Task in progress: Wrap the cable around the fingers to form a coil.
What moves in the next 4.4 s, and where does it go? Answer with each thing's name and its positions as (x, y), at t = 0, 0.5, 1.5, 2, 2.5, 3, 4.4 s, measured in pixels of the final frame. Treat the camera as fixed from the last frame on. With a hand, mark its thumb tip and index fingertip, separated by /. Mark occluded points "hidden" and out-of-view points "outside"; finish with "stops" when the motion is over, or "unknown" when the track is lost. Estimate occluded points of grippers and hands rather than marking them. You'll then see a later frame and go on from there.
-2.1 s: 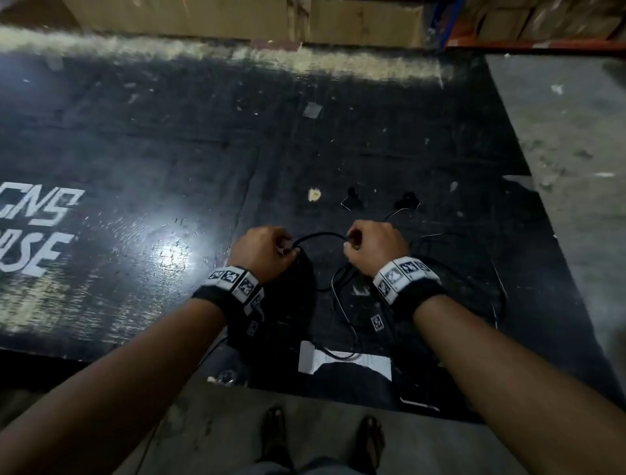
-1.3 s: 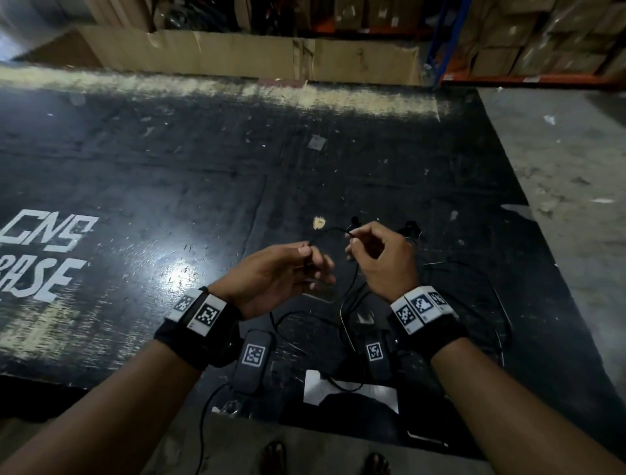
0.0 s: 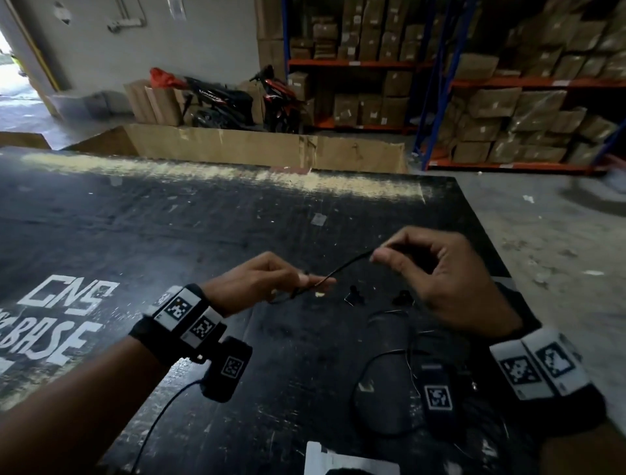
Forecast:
black cable: (337, 271) (336, 298) (341, 266) (331, 270) (303, 234) (335, 282) (334, 296)
left hand: (311, 275)/(291, 309) (338, 275)/(377, 277) (333, 256)/(351, 271) (336, 241)/(372, 237) (312, 211)/(325, 215) (337, 275)/(323, 304) (332, 270)/(351, 293)
right hand: (377, 253)/(375, 263) (373, 250)/(367, 254) (369, 232)/(371, 245) (345, 278)/(333, 280) (329, 331)/(329, 357) (369, 224)/(367, 233) (355, 251)/(348, 252)

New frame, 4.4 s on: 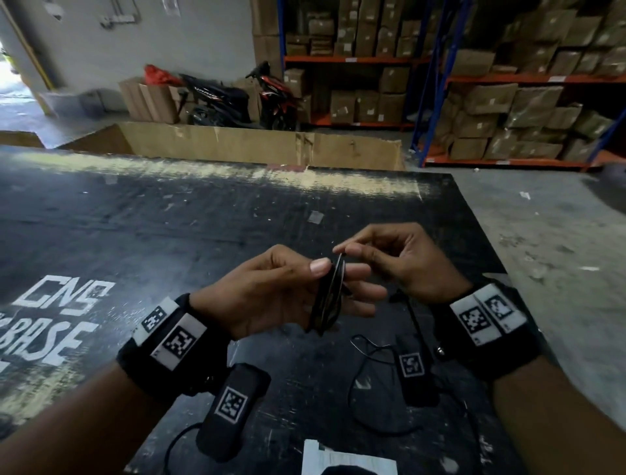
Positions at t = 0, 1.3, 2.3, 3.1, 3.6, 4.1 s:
black cable: (329, 294) (307, 274) (313, 290) (291, 232) (317, 292) (308, 251)
left hand: (326, 269)/(346, 291) (305, 241)/(337, 243) (322, 270)/(302, 308) (269, 197)/(306, 190) (321, 270)/(323, 303) (294, 217)/(332, 217)
right hand: (350, 249)/(343, 250) (335, 261)/(328, 290) (350, 254)/(355, 277) (313, 329)/(297, 334) (343, 251)/(345, 262) (320, 291)/(308, 300)

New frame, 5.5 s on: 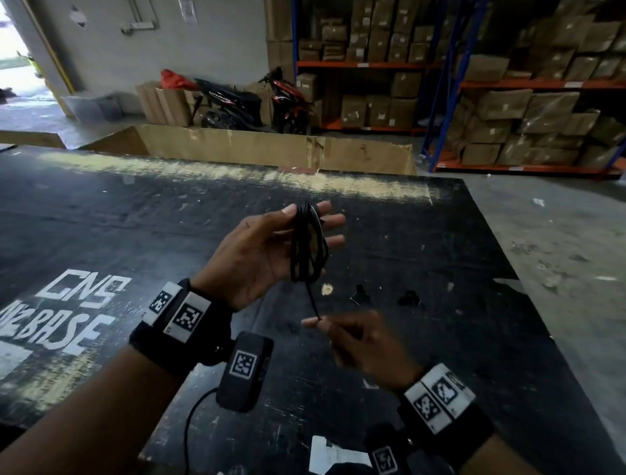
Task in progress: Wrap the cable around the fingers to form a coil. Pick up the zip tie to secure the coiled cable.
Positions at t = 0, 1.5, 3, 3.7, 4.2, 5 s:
black cable: (308, 245) (309, 288) (334, 308) (349, 315) (347, 385) (331, 338)
left hand: (293, 214)/(326, 214) (303, 248)/(337, 252) (320, 262)/(314, 286) (336, 285)/(332, 315) (352, 351)/(342, 374) (321, 316)/(328, 334)
right hand: (325, 320)/(309, 321) (341, 307)/(316, 301) (375, 286)/(338, 306) (364, 295)/(359, 287) (356, 360)/(359, 350) (363, 296)/(359, 277)

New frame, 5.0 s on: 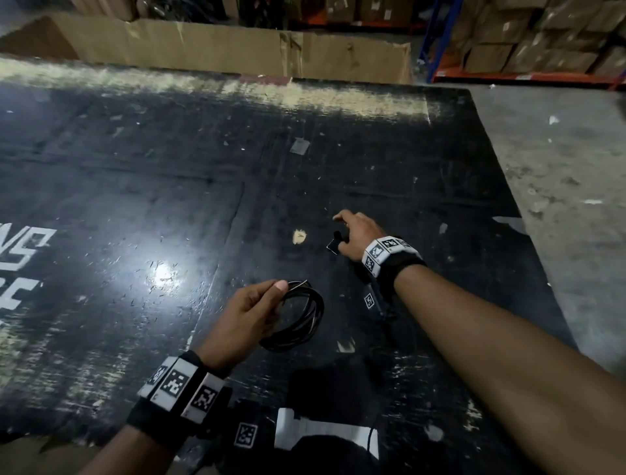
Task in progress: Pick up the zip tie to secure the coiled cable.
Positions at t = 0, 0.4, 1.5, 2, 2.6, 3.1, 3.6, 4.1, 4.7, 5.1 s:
black cable: (293, 315) (285, 288) (300, 284) (296, 296) (301, 307) (312, 335) (317, 324) (305, 286) (324, 325) (333, 318)
black cable tie: (336, 242) (333, 233) (297, 249) (299, 248) (317, 272) (328, 278) (329, 273) (275, 238) (283, 357) (308, 361)
left hand: (283, 284)/(288, 313) (271, 260)/(273, 286) (296, 272)/(301, 245) (291, 263)/(306, 247) (303, 279)/(319, 265) (309, 280)/(334, 292) (325, 290)/(329, 282) (281, 255)/(294, 254) (313, 271)/(316, 307) (318, 285)/(315, 321)
right hand: (341, 246)/(337, 222) (341, 232)/(342, 224) (315, 276)/(326, 271) (310, 289)/(320, 281) (332, 294)/(329, 286) (331, 287)/(334, 279) (336, 280)/(355, 246) (324, 313)/(328, 285) (342, 298)/(327, 282) (358, 304)/(364, 292)

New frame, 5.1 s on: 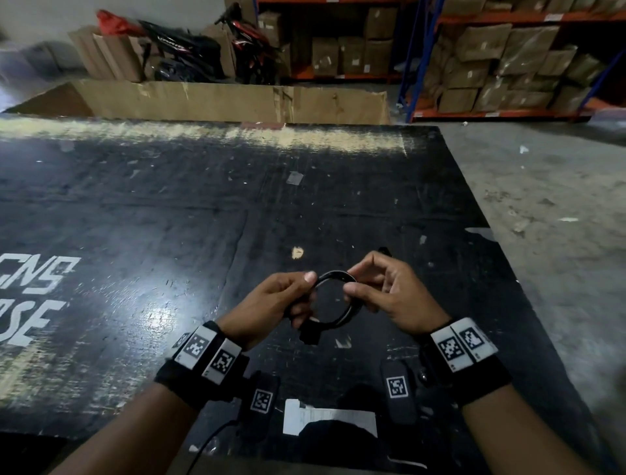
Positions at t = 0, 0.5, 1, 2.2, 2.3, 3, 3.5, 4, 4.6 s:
black cable: (329, 300) (319, 303) (317, 284) (331, 265) (331, 267) (327, 283) (331, 307) (329, 311) (339, 288)
black cable tie: (310, 333) (321, 331) (327, 308) hidden hidden (313, 306) (308, 331) (306, 340) (305, 298)
black cable tie: (383, 252) (383, 252) (374, 257) (318, 242) (318, 242) (327, 253) (336, 277) (339, 277) (371, 271)
left hand: (315, 272)/(314, 301) (319, 275)/(312, 292) (303, 267)/(312, 273) (319, 258)/(309, 246) (319, 258)/(309, 240) (316, 262)/(332, 247) (323, 280)/(341, 277) (323, 276)/(340, 285) (311, 303)/(312, 287)
right hand: (348, 289)/(353, 280) (381, 271)/(383, 271) (382, 255)/(378, 252) (332, 269)/(341, 263) (332, 270)/(340, 262) (337, 289)/(336, 277) (345, 280)/(346, 276) (345, 279)/(351, 275) (371, 274)/(382, 266)

